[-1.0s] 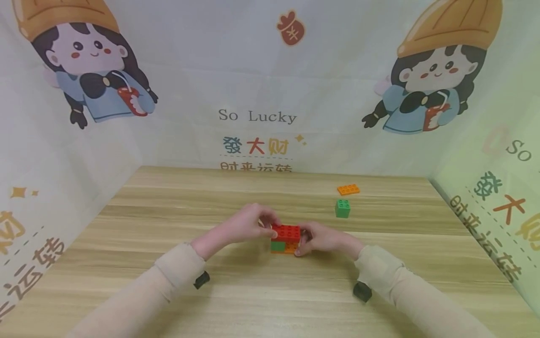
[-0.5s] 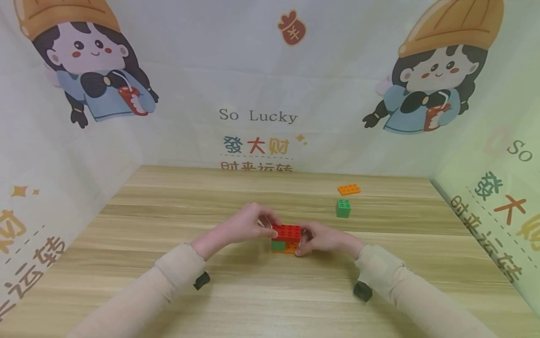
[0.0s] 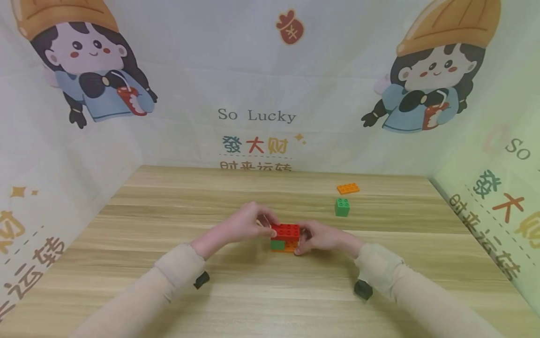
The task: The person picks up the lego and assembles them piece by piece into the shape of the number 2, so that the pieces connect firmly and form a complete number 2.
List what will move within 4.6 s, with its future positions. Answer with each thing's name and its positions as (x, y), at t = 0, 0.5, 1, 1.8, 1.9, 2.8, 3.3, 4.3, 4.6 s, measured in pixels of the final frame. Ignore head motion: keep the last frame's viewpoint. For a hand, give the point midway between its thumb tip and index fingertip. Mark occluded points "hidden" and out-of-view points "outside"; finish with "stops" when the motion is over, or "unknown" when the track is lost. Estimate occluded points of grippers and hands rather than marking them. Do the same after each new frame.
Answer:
right hand: (285, 240) (286, 240) (288, 240) (298, 231) (301, 224) (318, 193) (325, 196) (330, 201) (330, 200)

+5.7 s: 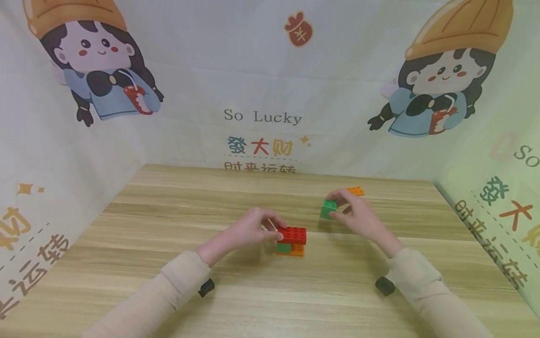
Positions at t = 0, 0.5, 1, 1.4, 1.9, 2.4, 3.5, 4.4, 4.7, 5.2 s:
green square lego brick: (328, 209) (318, 211) (308, 216) (303, 222) (301, 226) stops
right hand: (317, 204) (308, 205) (299, 211) (295, 216) (293, 220) stops

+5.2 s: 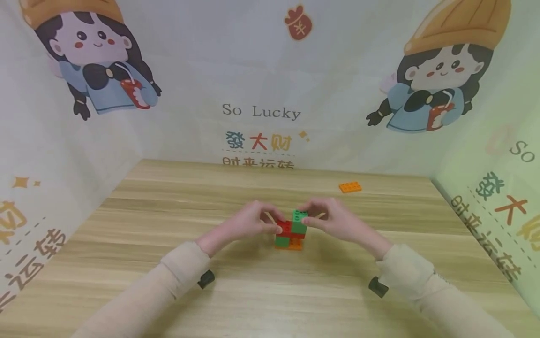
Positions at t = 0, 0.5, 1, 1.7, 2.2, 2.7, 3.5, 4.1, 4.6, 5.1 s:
right hand: (291, 215) (291, 215) (290, 215) (293, 208) (308, 188) (320, 178) (330, 177) (333, 179) (333, 187) (334, 190)

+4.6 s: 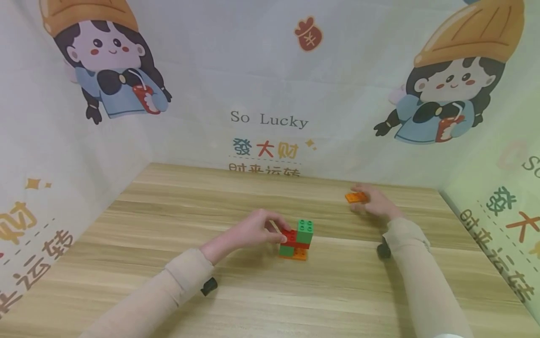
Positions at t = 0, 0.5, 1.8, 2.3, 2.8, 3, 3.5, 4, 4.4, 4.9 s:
flat orange lego plate: (356, 197) (356, 198) (348, 204) (345, 204) (343, 202) (341, 202) (338, 201) (335, 199) (333, 197) (329, 194)
right hand: (339, 195) (340, 199) (340, 204) (338, 202) (336, 200) (335, 199) (331, 198) (329, 197) (328, 195) (325, 193)

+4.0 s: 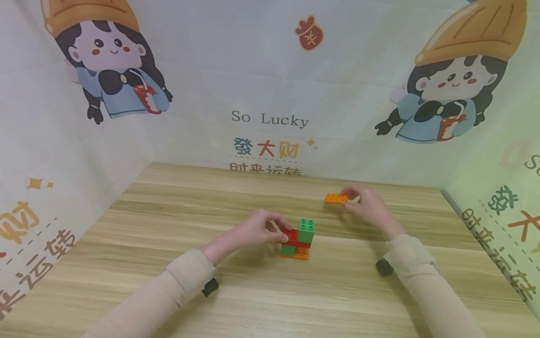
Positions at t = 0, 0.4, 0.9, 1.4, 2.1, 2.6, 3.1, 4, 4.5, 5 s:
flat orange lego plate: (336, 198) (334, 196) (331, 194) (328, 190) (320, 187) (314, 188) (308, 195) (301, 212) (299, 219) (299, 221)
right hand: (330, 196) (329, 195) (326, 192) (324, 190) (319, 189) (315, 190) (310, 196) (303, 211) (302, 218) (300, 219)

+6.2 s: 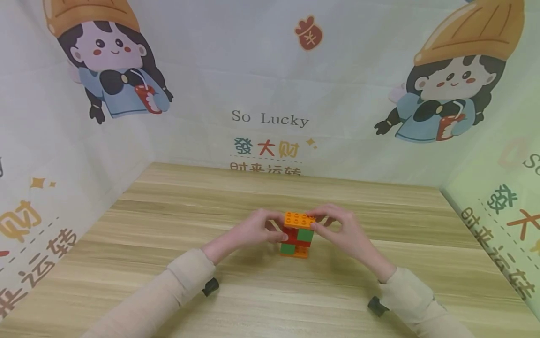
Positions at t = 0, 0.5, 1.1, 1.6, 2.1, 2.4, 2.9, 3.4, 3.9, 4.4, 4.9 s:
green square lego brick: (305, 235) (305, 235) (305, 235) (305, 234) (305, 235) (304, 233) (305, 225) (304, 219) (304, 216) stops
flat orange lego plate: (300, 221) (299, 220) (300, 220) (300, 220) (299, 221) (299, 219) (299, 211) (298, 206) (297, 202) stops
left hand: (282, 229) (282, 229) (282, 230) (283, 229) (281, 229) (282, 228) (282, 224) (282, 220) (281, 218) stops

